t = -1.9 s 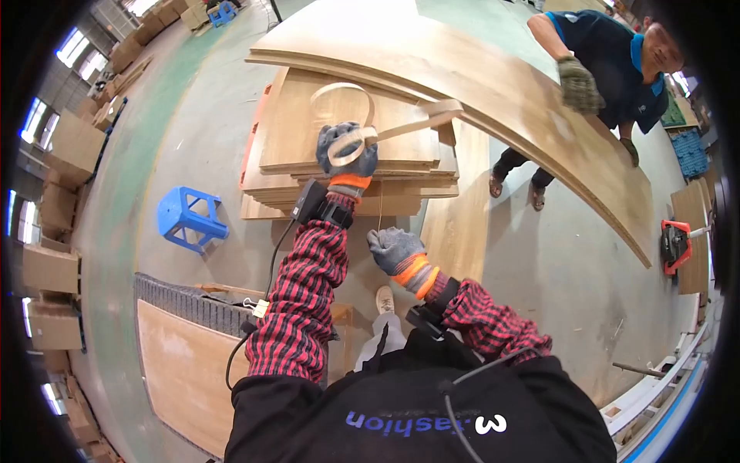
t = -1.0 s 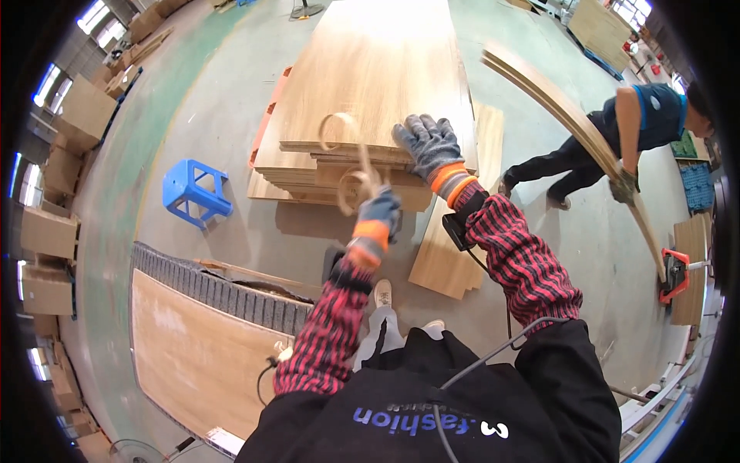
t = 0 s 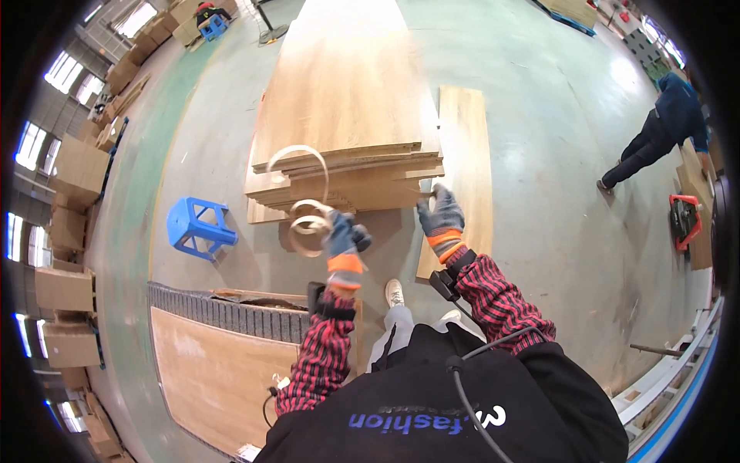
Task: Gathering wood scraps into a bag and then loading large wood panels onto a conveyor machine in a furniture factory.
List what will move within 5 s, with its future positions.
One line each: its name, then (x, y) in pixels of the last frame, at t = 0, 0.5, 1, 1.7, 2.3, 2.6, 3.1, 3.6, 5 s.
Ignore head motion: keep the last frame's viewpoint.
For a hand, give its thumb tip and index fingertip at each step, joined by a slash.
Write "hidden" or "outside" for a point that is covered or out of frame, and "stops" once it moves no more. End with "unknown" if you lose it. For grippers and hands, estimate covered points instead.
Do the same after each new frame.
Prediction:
bunch of curled edge-banding scraps: (305, 208) (349, 194) (289, 280) (254, 293) (290, 206) (302, 237) (312, 146) (343, 135) (334, 162)
left hand: (335, 210)/(347, 221) (384, 183)/(393, 192) (297, 271)/(306, 279) (256, 282)/(272, 286) (299, 200)/(289, 193) (311, 208)/(306, 202) (319, 152)/(319, 138) (358, 132)/(350, 122) (364, 165)/(369, 177)
right hand: (422, 201)/(439, 187) (433, 191)/(432, 171) (398, 181)/(395, 135) (399, 211)/(415, 189) (421, 156)/(432, 149) (441, 159)/(446, 148) (425, 110)/(436, 111) (426, 126)/(434, 127) (408, 178)/(404, 183)

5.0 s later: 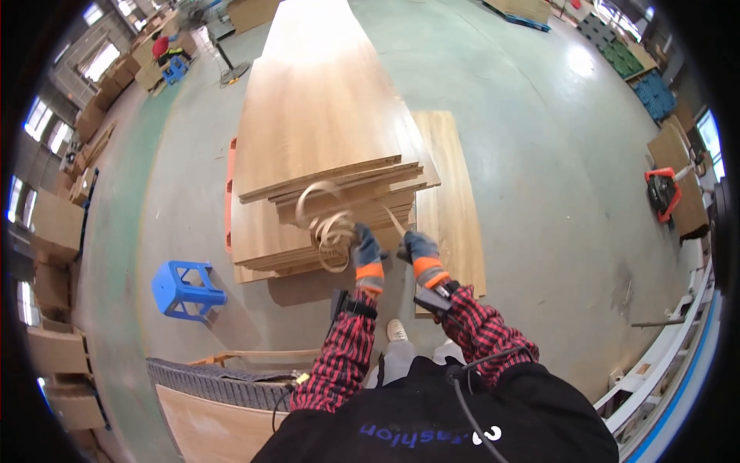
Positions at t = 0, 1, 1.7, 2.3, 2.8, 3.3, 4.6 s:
bunch of curled edge-banding scraps: (331, 228) (313, 435) (337, 334) (282, 369) (289, 402) (216, 378) (146, 355)
left hand: (363, 228)/(369, 240) (332, 420)/(339, 426) (373, 337)/(371, 330) (297, 361)/(301, 361) (284, 373)/(287, 374) (218, 379)/(228, 381) (237, 410)/(240, 412)
right hand: (406, 233)/(402, 237) (387, 157)/(401, 138) (342, 338)/(346, 340) (299, 367)/(302, 366) (286, 397)/(288, 397) (220, 382)/(225, 380) (144, 360)/(150, 355)

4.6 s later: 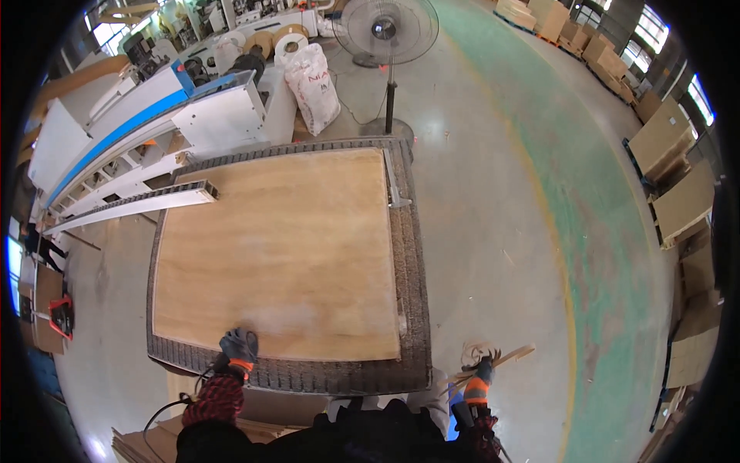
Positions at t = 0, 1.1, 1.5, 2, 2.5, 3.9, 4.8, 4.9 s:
bunch of curled edge-banding scraps: (483, 360) (471, 189) (386, 125) (303, 85) (307, 54) hidden hidden hidden
white woven sack with red print: (312, 88) (312, 88) (312, 88) (312, 88) (312, 88) (325, 139) (430, 154) (451, 166)
left hand: (252, 334)/(245, 332) (344, 284)/(337, 293) (344, 285)/(339, 293) (293, 162)/(297, 169) (292, 178)/(297, 186) (284, 149)/(286, 163) (479, 209)/(485, 215) (477, 197)/(478, 216)
right hand: (488, 352)/(478, 359) (473, 192)/(472, 194) (389, 123)/(391, 123) (303, 83)/(307, 85) (304, 59)/(308, 55) (345, 139)/(345, 139) (459, 166)/(456, 167) (482, 179)/(478, 181)

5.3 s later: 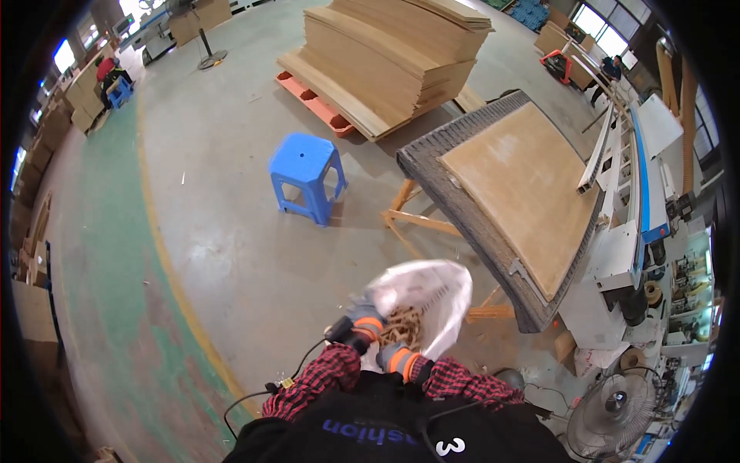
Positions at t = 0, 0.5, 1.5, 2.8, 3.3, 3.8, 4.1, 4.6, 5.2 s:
white woven sack with red print: (416, 310) (331, 199) (383, 80) (437, 169) (424, 196) (444, 187) (445, 189) (446, 193) (448, 199)
left hand: (382, 314)/(367, 294) (269, 202)/(271, 191) (366, 55)/(365, 54) (426, 140)/(425, 142) (429, 110)/(426, 113) (413, 54)/(409, 57) (440, 21)/(442, 27) stops
right hand: (384, 363)/(382, 358) (347, 216)/(344, 207) (416, 69)/(419, 72) (435, 159)/(434, 162) (437, 179)/(436, 180) (446, 167)/(449, 170) (466, 134)/(466, 137) (514, 91)/(518, 93) (511, 97)/(515, 96)

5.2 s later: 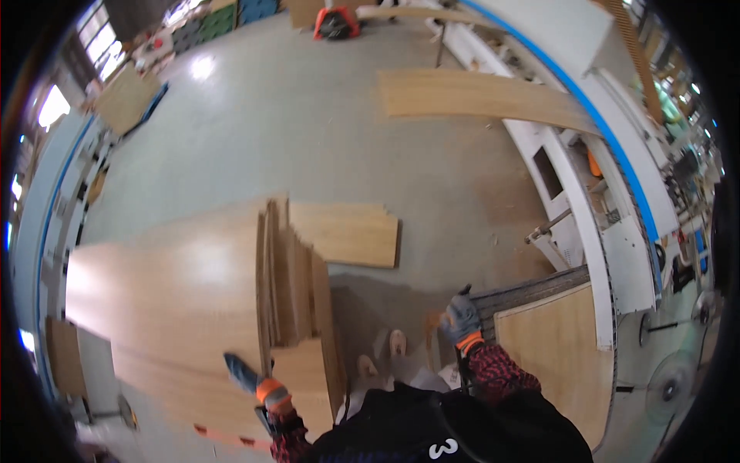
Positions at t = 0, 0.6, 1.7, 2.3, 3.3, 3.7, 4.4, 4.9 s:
long light wood panel: (491, 96) (491, 96) (491, 96) (545, 252) (523, 403) (431, 443) (399, 423) (387, 434)
left hand: (237, 361)/(230, 353) (236, 320)/(232, 325) (347, 435)/(348, 438) (399, 401)/(401, 406) (425, 431)/(430, 421) (292, 448)/(299, 439) (337, 450)/(353, 435) (289, 447)/(300, 435)
right hand: (449, 318)/(454, 312) (447, 317)/(454, 310) (473, 292)/(465, 289) (492, 302)/(485, 293) (472, 424)/(456, 420) (458, 409)/(462, 404) (582, 355)/(595, 356) (574, 365)/(572, 371)

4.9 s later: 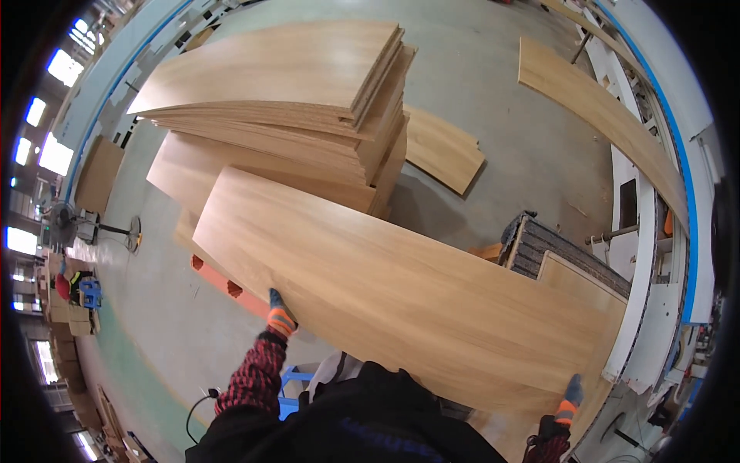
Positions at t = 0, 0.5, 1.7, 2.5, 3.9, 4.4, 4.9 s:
long light wood panel: (399, 295) (278, 229) (250, 196) (250, 196) (250, 196) hidden hidden
long light wood panel: (613, 122) (613, 122) (596, 223) (583, 310) (395, 297) (285, 228) (255, 192)
left hand: (274, 287)/(292, 284) (279, 253)/(285, 261) (418, 261)/(414, 274) (454, 321)/(457, 328) (283, 296)/(296, 292) (262, 262)/(269, 270) (244, 220)/(249, 235)
right hand: (575, 373)/(567, 382) (418, 300)/(423, 297) (544, 235)/(539, 231) (521, 354)/(513, 345) (585, 371)/(577, 381) (439, 316)/(444, 316) (347, 257)/(366, 266)

